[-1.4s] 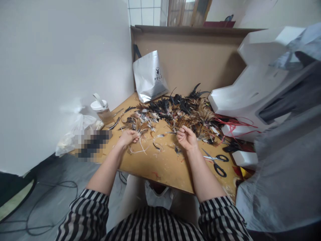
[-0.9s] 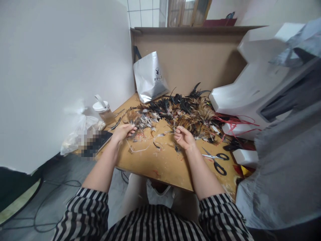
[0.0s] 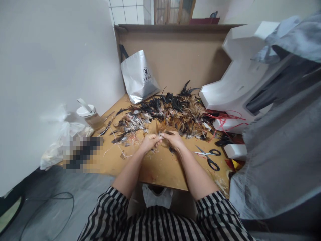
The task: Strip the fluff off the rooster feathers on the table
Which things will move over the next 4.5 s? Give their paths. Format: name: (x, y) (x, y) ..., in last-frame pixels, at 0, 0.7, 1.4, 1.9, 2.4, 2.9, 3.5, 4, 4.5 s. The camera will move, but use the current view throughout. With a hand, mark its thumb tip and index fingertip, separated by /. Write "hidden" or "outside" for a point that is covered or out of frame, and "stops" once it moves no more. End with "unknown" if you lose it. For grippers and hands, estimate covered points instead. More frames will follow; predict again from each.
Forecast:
bunch of brown rooster feathers: (162, 130) (158, 132) (157, 130) (159, 133) (159, 139) (163, 130) (160, 131) (158, 137) (167, 145)
left hand: (162, 138)/(161, 141) (158, 139)/(159, 139) (159, 137)/(158, 140) (160, 139)/(159, 143) (163, 146)/(160, 150) (160, 138)/(161, 142) (158, 136)/(158, 138) (158, 141)/(158, 146) (164, 146)/(164, 150)
right hand: (162, 134)/(164, 136) (165, 130)/(163, 132) (163, 137)/(162, 140) (163, 138)/(163, 142) (161, 140)/(162, 143) unknown

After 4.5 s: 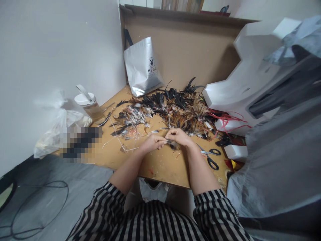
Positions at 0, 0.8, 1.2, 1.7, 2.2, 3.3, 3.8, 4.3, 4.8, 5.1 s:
bunch of brown rooster feathers: (169, 141) (160, 132) (165, 128) (161, 127) (165, 128) (163, 129) (162, 131) stops
left hand: (166, 142)/(165, 146) (160, 140)/(158, 143) (162, 133)/(163, 136) (160, 131)/(160, 136) (164, 136)/(162, 140) (162, 133)/(161, 132) (161, 132)/(160, 132) (161, 134)/(159, 133) (161, 135)/(161, 133) (159, 135)/(161, 134)
right hand: (166, 137)/(166, 138) (162, 135)/(161, 137) (164, 132)/(164, 132) (162, 130)/(161, 132) (166, 130)/(167, 131) (162, 132)/(164, 133) (162, 133)/(161, 135) stops

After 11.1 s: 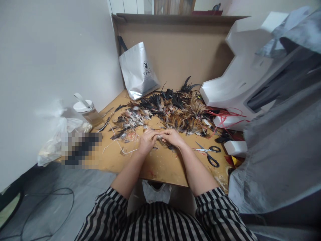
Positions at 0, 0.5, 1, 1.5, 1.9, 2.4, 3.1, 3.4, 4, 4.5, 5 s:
bunch of brown rooster feathers: (160, 136) (160, 134) (162, 129) (158, 125) stops
right hand: (160, 136)/(158, 136) (162, 135)/(161, 137) (167, 131)/(164, 133) (163, 130)/(161, 131) (160, 130)/(160, 131) (160, 132)/(161, 134) stops

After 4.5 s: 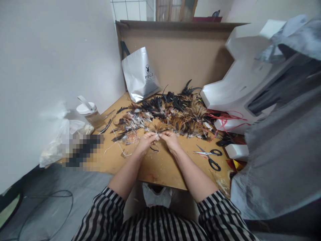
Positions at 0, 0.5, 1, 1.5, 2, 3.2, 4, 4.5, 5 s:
bunch of brown rooster feathers: (159, 128) (160, 128) (161, 128) (155, 126) (156, 126) (178, 127) (178, 126) (175, 124) hidden
left hand: (158, 136)/(158, 137) (159, 136)/(158, 137) (160, 137)/(159, 138) (155, 133)/(155, 133) (156, 134)/(156, 135) (156, 133)/(155, 131) (146, 129)/(147, 129) (138, 127)/(141, 129) (141, 128)/(143, 131)
right hand: (159, 134)/(160, 136) (159, 134)/(161, 136) (160, 134)/(161, 135) (158, 135)/(159, 134) (155, 138)/(156, 139) (183, 131)/(181, 135) (188, 125)/(186, 128) (165, 137)/(164, 140) (165, 138)/(163, 140)

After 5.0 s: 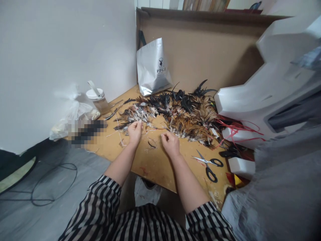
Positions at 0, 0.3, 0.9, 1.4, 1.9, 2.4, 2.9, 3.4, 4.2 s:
small fluffy brown and gray feather tuft: hidden hidden hidden hidden hidden (151, 110) (153, 113) (156, 123) (157, 134)
left hand: (141, 121)/(143, 125) (147, 124)/(148, 128) (151, 127)/(153, 131) (155, 130)/(155, 136) (148, 124)/(150, 128) (144, 122)/(146, 124) (145, 122)/(147, 126) (145, 123)/(146, 126) (153, 128)/(152, 131)
right hand: (163, 135)/(161, 137) (164, 134)/(162, 135) (163, 135)/(162, 136) (165, 134)/(164, 135) (160, 133)/(159, 134) (152, 111)/(152, 107) (152, 114)/(154, 114) (155, 125)/(159, 127) (160, 138)/(161, 140)

